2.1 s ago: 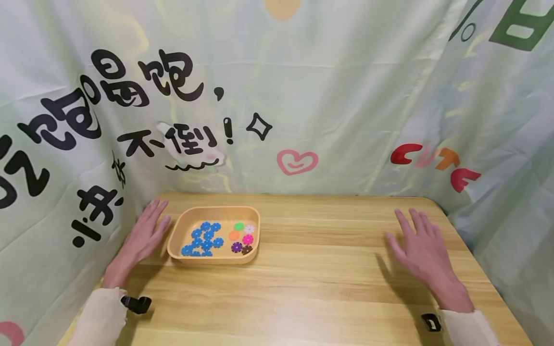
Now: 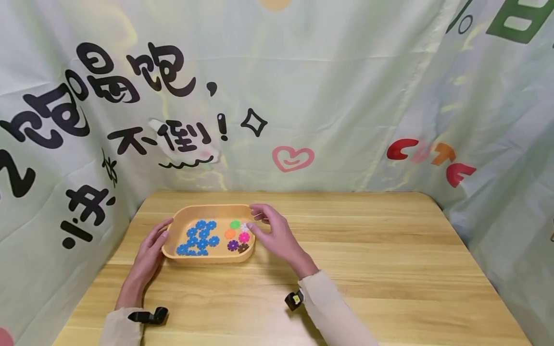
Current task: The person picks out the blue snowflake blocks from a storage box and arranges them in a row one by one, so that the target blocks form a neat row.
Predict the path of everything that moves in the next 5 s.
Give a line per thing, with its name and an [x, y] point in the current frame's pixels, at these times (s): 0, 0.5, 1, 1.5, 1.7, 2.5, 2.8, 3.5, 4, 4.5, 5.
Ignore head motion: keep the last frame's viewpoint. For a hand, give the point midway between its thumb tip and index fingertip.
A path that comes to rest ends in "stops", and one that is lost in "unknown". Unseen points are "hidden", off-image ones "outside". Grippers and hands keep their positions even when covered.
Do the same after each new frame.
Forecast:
blue snowflake block: [214, 241] [214, 241] [214, 241] [214, 241] [214, 241] [213, 241] [213, 234] [224, 222] [240, 226] [261, 219] [277, 218]
right hand: [252, 217] [228, 219] [220, 224] [215, 235] [214, 237] [215, 237] [215, 230] [224, 222] [241, 226] [263, 220] [281, 220]

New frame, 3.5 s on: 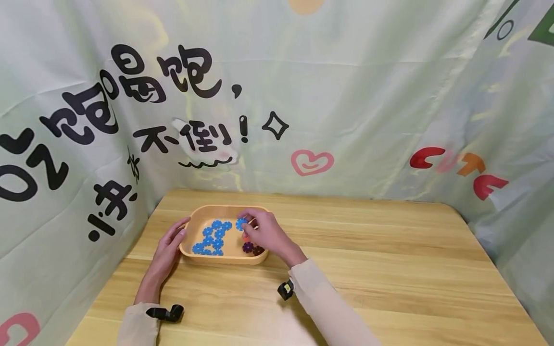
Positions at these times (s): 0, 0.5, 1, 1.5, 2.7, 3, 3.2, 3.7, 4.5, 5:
blue snowflake block: [241, 224] [257, 228] [279, 222] [294, 222] [290, 235] stops
right hand: [242, 224] [259, 229] [281, 224] [299, 224] [294, 237] [294, 237] [294, 238] [296, 235] [279, 231] [254, 236]

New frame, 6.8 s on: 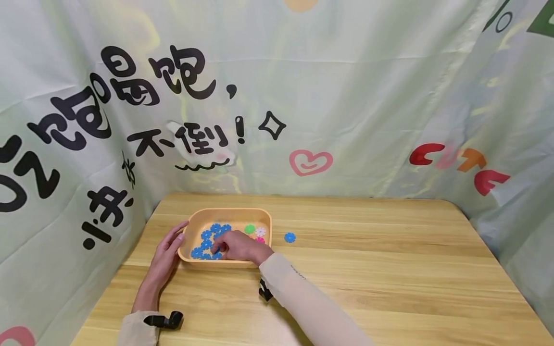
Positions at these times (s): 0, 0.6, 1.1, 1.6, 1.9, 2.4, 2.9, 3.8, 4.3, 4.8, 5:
blue snowflake block: [217, 256] [219, 255] [220, 250] [226, 245] [231, 240] [245, 231] [265, 228] [299, 225] [305, 230] [305, 236] [304, 236]
right hand: [220, 259] [221, 258] [224, 250] [228, 244] [232, 240] [248, 231] [268, 230] [303, 226] [309, 234] [307, 239] [306, 239]

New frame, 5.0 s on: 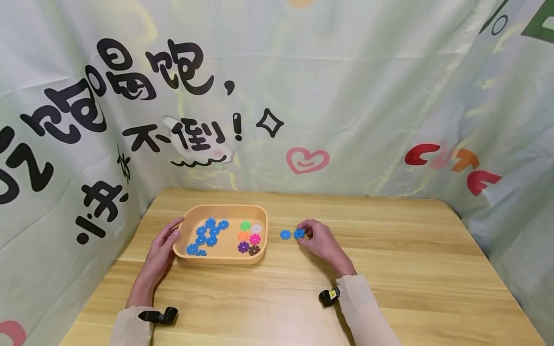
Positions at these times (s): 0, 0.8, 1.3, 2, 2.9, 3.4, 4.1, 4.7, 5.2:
blue snowflake block: [211, 240] [211, 240] [211, 240] [211, 240] [211, 240] [211, 240] [211, 240] [215, 238] [224, 228]
right hand: [302, 237] [301, 238] [301, 236] [291, 228] [241, 225] [222, 231] [211, 243] [216, 239] [225, 228]

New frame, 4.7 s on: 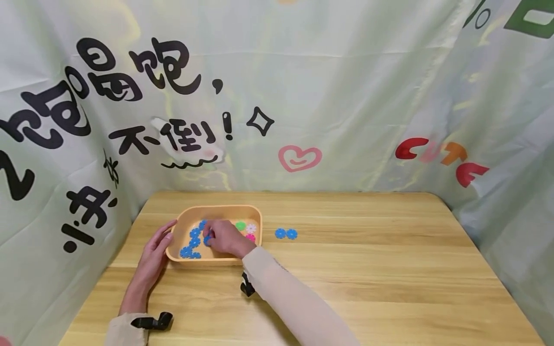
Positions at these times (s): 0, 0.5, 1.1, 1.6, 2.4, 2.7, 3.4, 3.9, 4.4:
blue snowflake block: [209, 239] [217, 230] [236, 231] [257, 235] [301, 225] [305, 226] [303, 233] stops
right hand: [210, 240] [218, 229] [237, 234] [261, 238] [304, 227] [309, 228] [307, 236] [308, 236] [305, 231]

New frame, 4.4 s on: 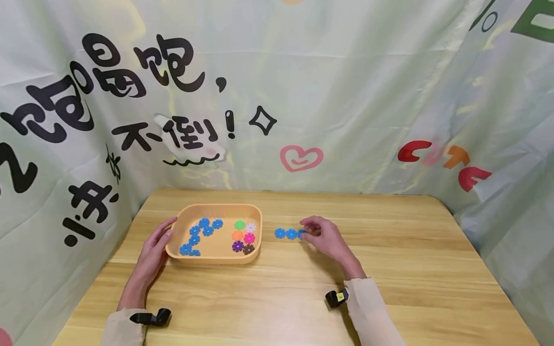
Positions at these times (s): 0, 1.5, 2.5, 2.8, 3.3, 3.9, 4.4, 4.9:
blue snowflake block: [195, 253] [195, 253] [198, 252] [198, 251] [204, 244] [217, 229] [230, 232] [251, 232]
right hand: [305, 231] [204, 242] [202, 255] [201, 253] [206, 242] [216, 231] [230, 235] [253, 237]

